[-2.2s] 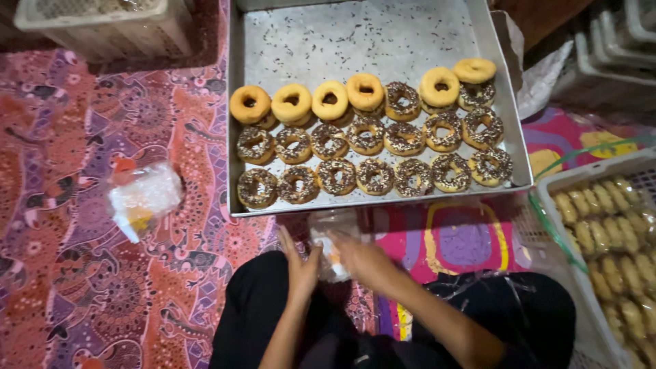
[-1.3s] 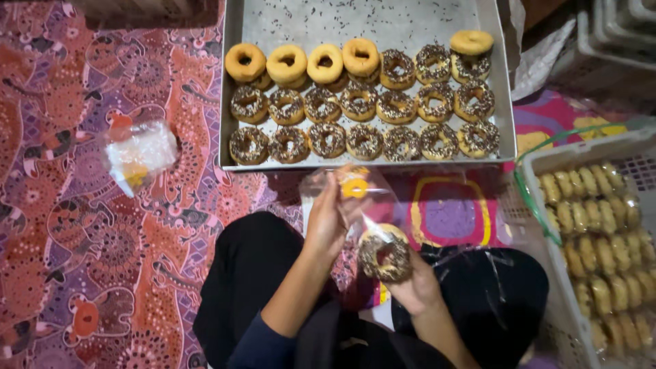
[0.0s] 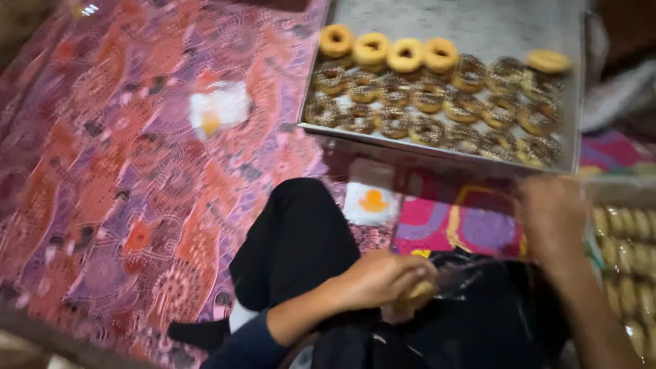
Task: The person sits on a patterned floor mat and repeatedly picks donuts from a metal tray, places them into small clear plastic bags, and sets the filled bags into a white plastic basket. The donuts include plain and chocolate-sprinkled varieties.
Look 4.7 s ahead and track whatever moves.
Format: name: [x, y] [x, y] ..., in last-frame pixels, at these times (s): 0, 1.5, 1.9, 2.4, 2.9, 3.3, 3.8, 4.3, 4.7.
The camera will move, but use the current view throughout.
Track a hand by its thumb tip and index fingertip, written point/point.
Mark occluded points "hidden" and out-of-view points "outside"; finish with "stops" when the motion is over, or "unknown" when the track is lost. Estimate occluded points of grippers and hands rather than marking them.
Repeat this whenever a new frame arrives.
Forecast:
donut with plain golden underside: [415, 290] [428, 203] stops
donut with plain golden underside: [406, 54] [406, 54] [406, 54] [396, 59] [399, 203] [404, 206] [429, 295] [388, 309] [334, 204]
small clear bag with yellow logo: [412, 294] [428, 203] stops
small clear bag with yellow logo: [370, 197] [368, 194] [360, 186] [335, 171] [390, 177] [405, 204] [427, 297] [388, 306] [331, 208]
left hand: [422, 287]/[433, 288] [361, 214]/[358, 169] [353, 182]/[335, 166] [314, 157]/[332, 152] [392, 170]/[386, 147] [414, 221]/[414, 200] [418, 270]/[425, 263] [396, 271]/[408, 265] [288, 238]/[290, 238]
right hand: [470, 226]/[479, 216] [374, 191]/[380, 192] [358, 181]/[359, 176] [383, 64]/[395, 59] [423, 213]/[406, 195] [431, 234]/[437, 214] [436, 266]/[439, 253] [387, 298]/[385, 289] [353, 231]/[349, 230]

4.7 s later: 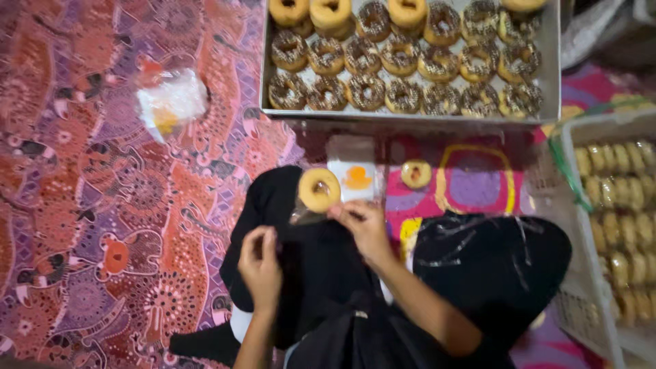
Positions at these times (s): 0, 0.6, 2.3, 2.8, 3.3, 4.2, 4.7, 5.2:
donut with plain golden underside: [319, 190] [299, 212] [421, 175] stops
donut with plain golden underside: [407, 9] [407, 9] [407, 9] [425, 26] [397, 197] [426, 261] [354, 227] [303, 203]
small clear bag with yellow logo: [316, 195] [297, 208] [421, 175] stops
small clear bag with yellow logo: [355, 172] [355, 172] [300, 170] [322, 136] [385, 177] [423, 252] [414, 261] [302, 205]
left hand: [274, 234]/[276, 233] [287, 243]/[285, 242] [291, 162]/[308, 157] [296, 130]/[315, 125] [398, 173]/[396, 158] [423, 237]/[434, 235] [416, 296]/[428, 290] [291, 237]/[288, 236]
right hand: [342, 216]/[337, 216] [333, 224]/[331, 221] [354, 146]/[347, 126] [420, 56]/[416, 51] [414, 205]/[418, 174] [448, 252]/[447, 234] [418, 296]/[412, 281] [336, 219]/[333, 216]

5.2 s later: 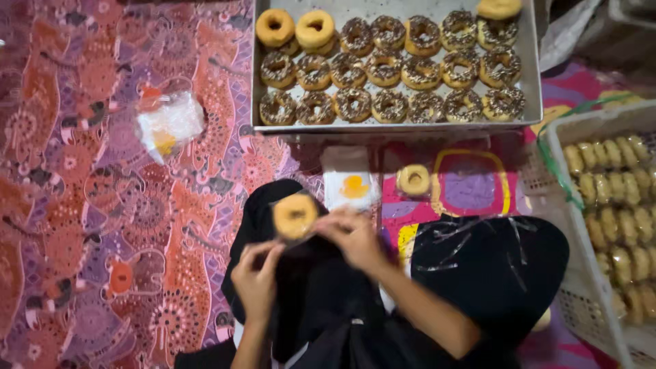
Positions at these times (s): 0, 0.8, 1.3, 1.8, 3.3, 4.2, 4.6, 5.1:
donut with plain golden underside: [295, 216] [495, 221] outside hidden hidden hidden hidden hidden
chocolate-sprinkled donut: [421, 72] [421, 72] [421, 72] [421, 72] [401, 160] [380, 175] [405, 221] [386, 281]
small clear bag with yellow logo: [295, 218] [480, 221] outside hidden hidden hidden hidden hidden
small clear bag with yellow logo: [351, 180] [351, 180] [351, 180] [351, 180] [333, 157] [383, 176] [401, 220] [388, 285]
left hand: [284, 251]/[281, 249] [439, 227]/[440, 212] [387, 234]/[391, 221] [326, 189]/[325, 184] [312, 143]/[336, 127] [377, 184]/[379, 181] [384, 200]/[392, 194] [386, 282]/[396, 273]
right hand: [329, 232]/[327, 229] [482, 241]/[496, 204] outside [574, 205]/[580, 189] [393, 169]/[429, 93] [394, 218]/[450, 168] [420, 205]/[412, 194] [450, 223]/[452, 205]

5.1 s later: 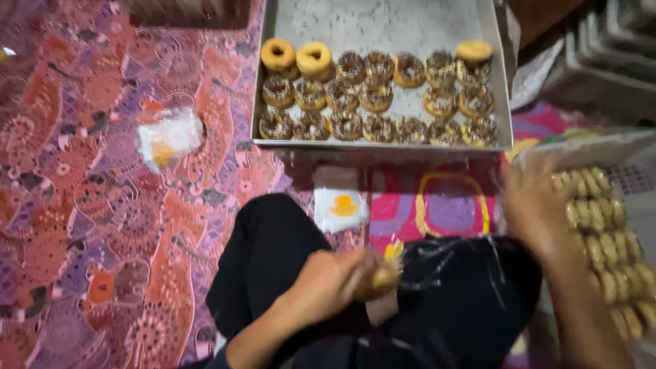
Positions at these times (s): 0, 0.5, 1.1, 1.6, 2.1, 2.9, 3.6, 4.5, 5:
chocolate-sprinkled donut: [379, 278] [342, 262] [400, 194] [401, 196] [401, 196] [401, 196] [401, 196] [401, 196] hidden
chocolate-sprinkled donut: [376, 95] [376, 95] [376, 95] [376, 95] [376, 95] [373, 186] [397, 279] [294, 234] [404, 195]
small clear bag with yellow logo: [380, 282] [342, 259] [399, 193] [401, 196] [401, 196] [401, 196] [401, 196] [401, 196] hidden
small clear bag with yellow logo: [340, 201] [340, 201] [340, 201] [341, 202] [278, 173] [361, 171] [392, 286] [293, 233] [403, 193]
left hand: [380, 276]/[389, 269] [312, 240]/[320, 240] [339, 205]/[328, 185] [331, 205]/[323, 172] [257, 156]/[274, 148] [363, 172]/[366, 162] [391, 255]/[396, 250] [275, 252]/[276, 250] [333, 196]/[324, 179]
right hand: [438, 223]/[440, 207] [353, 227]/[343, 230] [391, 192]/[406, 183] [323, 183]/[326, 182] [355, 101]/[384, 76] [376, 202]/[420, 148] [405, 251]/[414, 242] [312, 244]/[314, 245] [402, 186]/[415, 177]

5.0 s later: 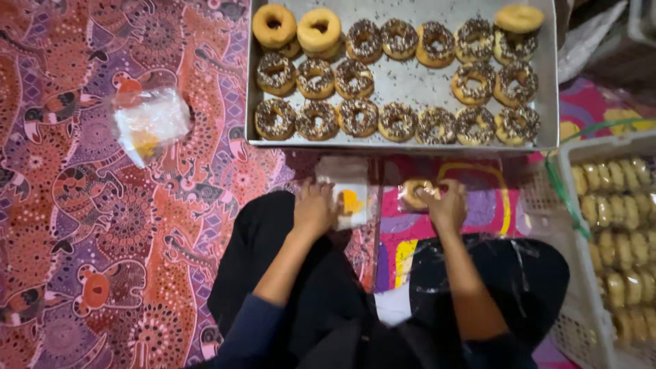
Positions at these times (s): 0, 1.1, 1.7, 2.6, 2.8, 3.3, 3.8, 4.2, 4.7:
chocolate-sprinkled donut: [436, 44] [433, 42] [400, 202] [412, 307] [380, 283] [303, 224] [294, 268] [421, 192] [421, 185]
small clear bag with yellow logo: [346, 196] [309, 174] [382, 188] [414, 316] [417, 289] [303, 227] [292, 267] [421, 191] [421, 187]
left hand: [342, 199]/[332, 179] [283, 157]/[309, 149] [382, 174]/[394, 159] [397, 292]/[410, 286] [419, 329]/[434, 327] [284, 245]/[285, 241] [281, 282]/[272, 267] [343, 204]/[325, 170] [336, 191]/[316, 169]
right hand: [418, 186]/[433, 177] [422, 68]/outside [391, 212]/[469, 159] [487, 241]/[485, 218] [454, 306]/[438, 277] [335, 231]/[329, 230] [317, 265]/[323, 257] [423, 187]/[432, 177] [336, 187]/[337, 190]

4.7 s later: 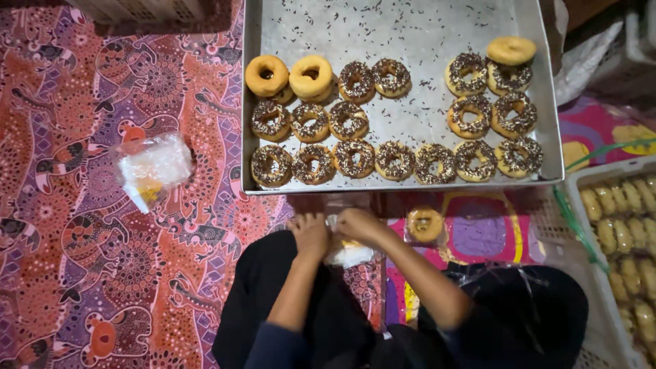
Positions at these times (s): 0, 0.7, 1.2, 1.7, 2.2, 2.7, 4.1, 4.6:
chocolate-sprinkled donut: [395, 160] [412, 146] [396, 250] [431, 346] outside [310, 305] [480, 237] [439, 222]
small clear bag with yellow logo: [348, 240] [324, 210] [399, 267] [441, 367] outside [311, 325] [483, 238] [441, 223]
left hand: [339, 231]/[318, 209] [299, 200]/[321, 182] [395, 245]/[399, 228] [414, 308]/[428, 296] outside [287, 337]/[288, 334] [439, 202]/[435, 199] [428, 213]/[414, 207]
right hand: [339, 228]/[340, 231] [402, 177]/[409, 107] [403, 285]/[462, 233] [471, 327]/[466, 308] outside [345, 304]/[340, 302] [478, 229]/[478, 219] [437, 215]/[445, 200]

